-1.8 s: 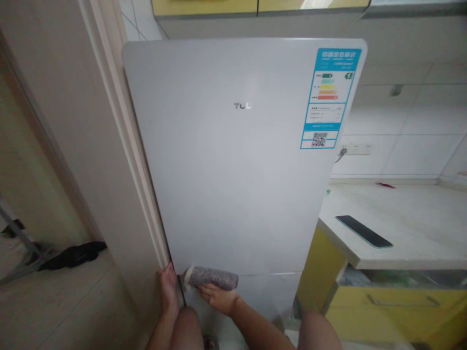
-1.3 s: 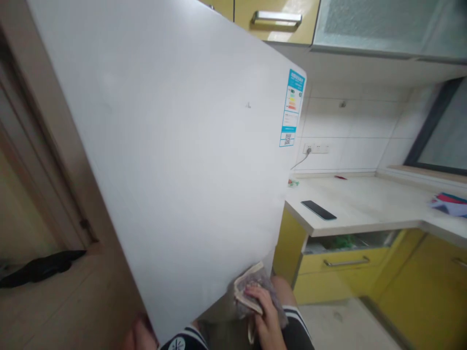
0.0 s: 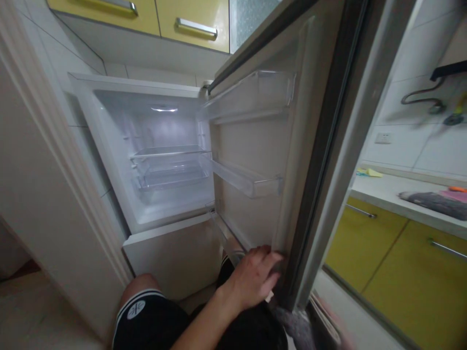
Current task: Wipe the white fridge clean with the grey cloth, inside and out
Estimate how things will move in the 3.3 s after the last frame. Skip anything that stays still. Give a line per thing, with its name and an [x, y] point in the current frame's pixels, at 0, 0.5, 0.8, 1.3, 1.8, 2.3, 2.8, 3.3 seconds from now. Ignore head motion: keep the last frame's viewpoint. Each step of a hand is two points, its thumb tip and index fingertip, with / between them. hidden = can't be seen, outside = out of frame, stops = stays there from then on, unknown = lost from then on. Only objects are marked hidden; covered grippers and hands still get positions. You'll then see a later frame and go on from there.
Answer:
grey patterned cloth: [306, 327] [266, 253] [251, 226] [246, 201] [245, 200] [246, 198] [252, 201] [261, 211]
white upper fridge door: [281, 156] [284, 144] [284, 146] [272, 139] stops
left hand: [274, 274]/[277, 260] [239, 222]/[240, 223] [234, 225]/[241, 214] [227, 200]/[237, 195] [220, 194]/[220, 191] [226, 190]/[232, 188] [228, 188]/[235, 188] [242, 212]/[245, 203]

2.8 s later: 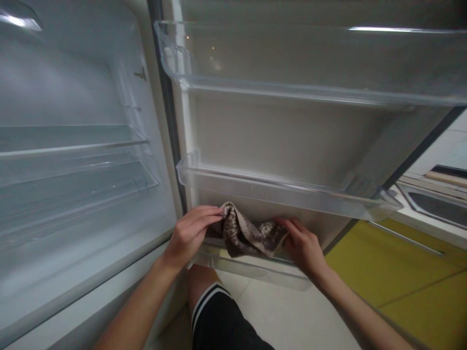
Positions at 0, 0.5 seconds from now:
grey patterned cloth: [248, 234] [262, 246]
left hand: [207, 221]/[221, 222] [231, 250]/[233, 231]

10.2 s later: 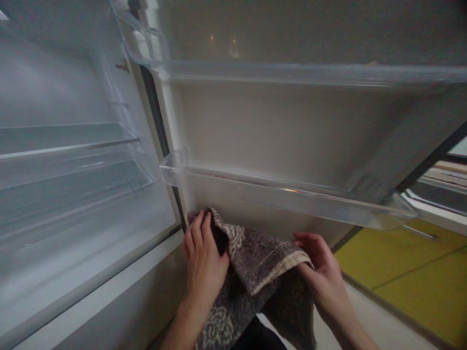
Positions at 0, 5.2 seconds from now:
grey patterned cloth: [252, 277] [269, 278]
left hand: [225, 238]/[216, 220] [283, 285]/[285, 276]

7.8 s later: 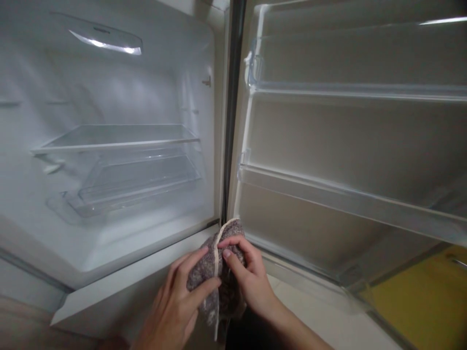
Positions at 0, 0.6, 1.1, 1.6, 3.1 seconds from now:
grey patterned cloth: [219, 272] [214, 275] [195, 283] [206, 288] [245, 287]
left hand: [182, 293]/[216, 276] [182, 284]/[193, 278] [188, 254]/[181, 259] [166, 281]/[168, 282] [218, 270]/[211, 272]
right hand: [224, 249]/[219, 249] [230, 251]/[218, 253] [211, 348]/[206, 261] [220, 281]/[227, 272] [268, 260]/[272, 267]

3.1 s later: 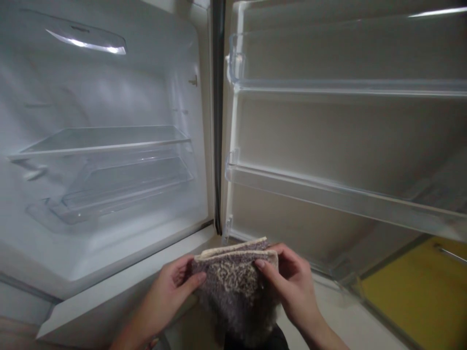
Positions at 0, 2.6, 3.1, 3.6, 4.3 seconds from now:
grey patterned cloth: [236, 287] hidden hidden [223, 247] [221, 204]
right hand: [259, 259]/[263, 266] [318, 280]/[335, 294] stops

